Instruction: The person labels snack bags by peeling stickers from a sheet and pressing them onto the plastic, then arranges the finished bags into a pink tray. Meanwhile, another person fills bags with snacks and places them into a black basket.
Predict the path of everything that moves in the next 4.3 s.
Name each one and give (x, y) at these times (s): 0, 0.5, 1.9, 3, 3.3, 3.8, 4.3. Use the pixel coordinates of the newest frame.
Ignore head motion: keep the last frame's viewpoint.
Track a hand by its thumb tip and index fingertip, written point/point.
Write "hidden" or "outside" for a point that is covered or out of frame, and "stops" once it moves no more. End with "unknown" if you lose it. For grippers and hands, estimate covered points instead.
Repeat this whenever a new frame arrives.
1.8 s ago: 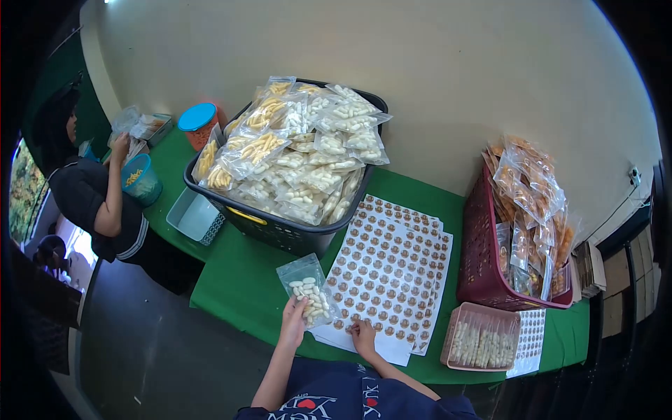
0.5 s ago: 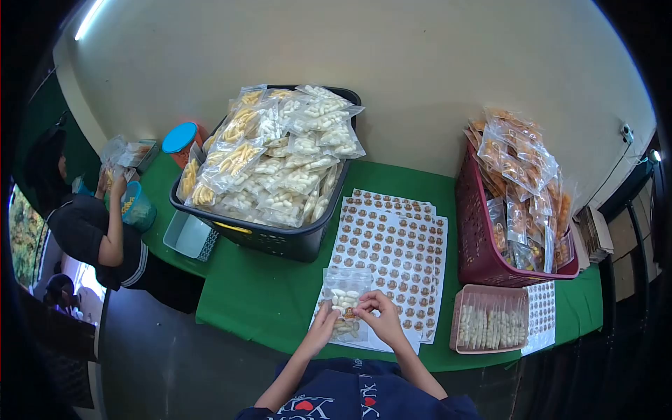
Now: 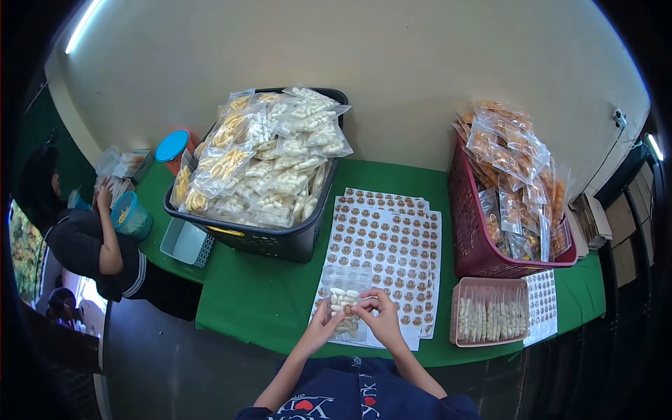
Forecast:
clear bag of white snacks: (344, 302) (344, 305) (348, 304) (353, 294) (359, 294) (349, 300) (361, 304)
round brown sticker: (348, 310) (346, 312) (350, 310) (355, 301) (362, 302) (351, 305) (362, 307)
left hand: (342, 312)/(340, 299) (342, 318)/(339, 304) (345, 306)/(346, 298) (351, 300)/(352, 291) (357, 304)/(360, 293) (344, 301)/(348, 296) (362, 315)/(362, 302)
right hand: (354, 309)/(362, 297) (352, 312)/(360, 303) (355, 315)/(355, 309) (362, 296)/(364, 298) (368, 297)/(370, 296) (355, 311)/(358, 302) (364, 302)/(369, 303)

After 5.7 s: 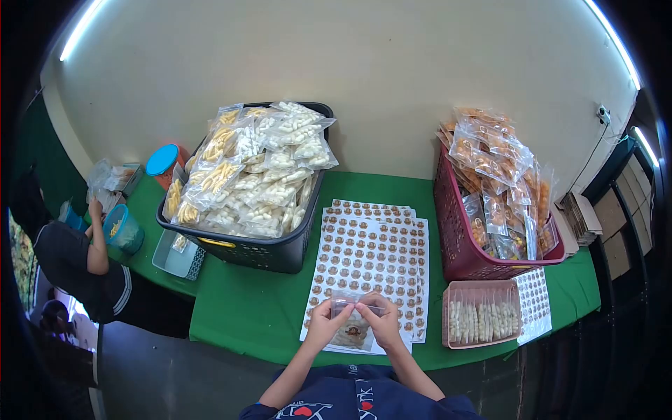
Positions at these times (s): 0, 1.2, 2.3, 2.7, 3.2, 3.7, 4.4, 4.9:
clear bag of white snacks: (353, 321) (343, 304) (340, 318) (373, 308) (349, 292) (406, 295) (530, 305) (534, 300)
round brown sticker: (354, 331) hidden hidden hidden (355, 301) (410, 298) hidden hidden
left hand: (350, 307)/(351, 303) (351, 308)/(339, 293) (320, 299)/(329, 299) (344, 311)/(334, 289) (350, 316)/(344, 294) (403, 307)/(400, 315) (504, 325)/(505, 310) (520, 316)/(514, 316)
right hand: (359, 307)/(358, 307) (339, 318)/(343, 299) (359, 300)/(352, 299) (395, 295)/(391, 290) (369, 310)/(376, 288) (421, 311)/(420, 311) (532, 312)/(535, 304) (536, 305)/(538, 301)

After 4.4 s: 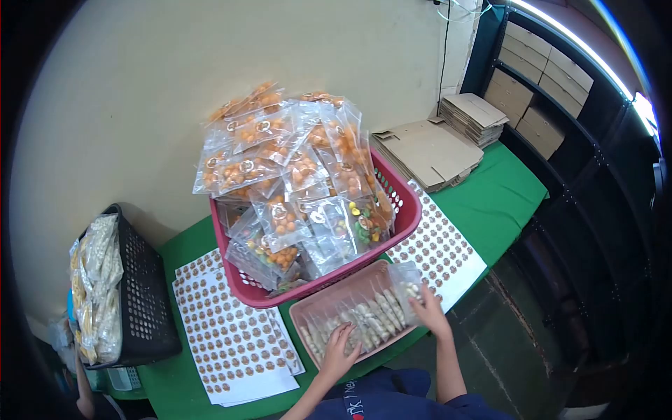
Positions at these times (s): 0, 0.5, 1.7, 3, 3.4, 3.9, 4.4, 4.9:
clear bag of white snacks: (408, 289) (416, 276) (399, 301) (401, 305) (399, 305) (393, 303) hidden hidden
left hand: (361, 345)/(354, 326) (395, 312)/(391, 312) (395, 317)/(389, 321) (394, 318)/(388, 322) (393, 319)/(387, 323) (329, 351)/(308, 341) (295, 375)/(280, 361) (183, 413)/(178, 408)
right hand: (411, 300)/(416, 286) (418, 286)/(421, 277) (404, 313)/(405, 294) (414, 320)/(414, 315) (411, 316)/(414, 313) (374, 322)/(386, 293) (361, 308)/(365, 292) (166, 378)/(167, 373)

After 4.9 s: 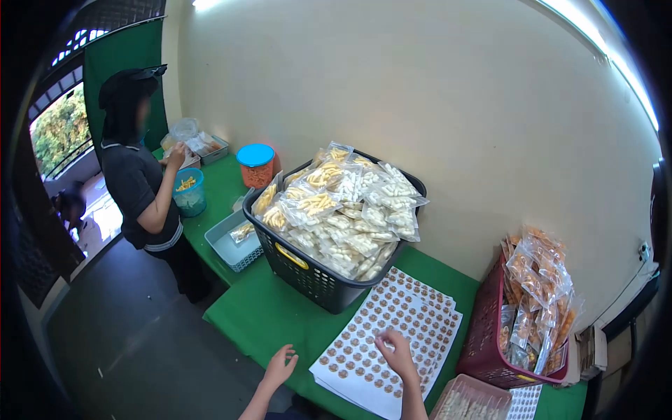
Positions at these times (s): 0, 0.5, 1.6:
left hand: (297, 357)/(291, 347) (279, 360)/(276, 352) (388, 363)/(391, 360)
right hand: (377, 342)/(380, 339) (354, 288)/(366, 274) (428, 388)/(427, 376)

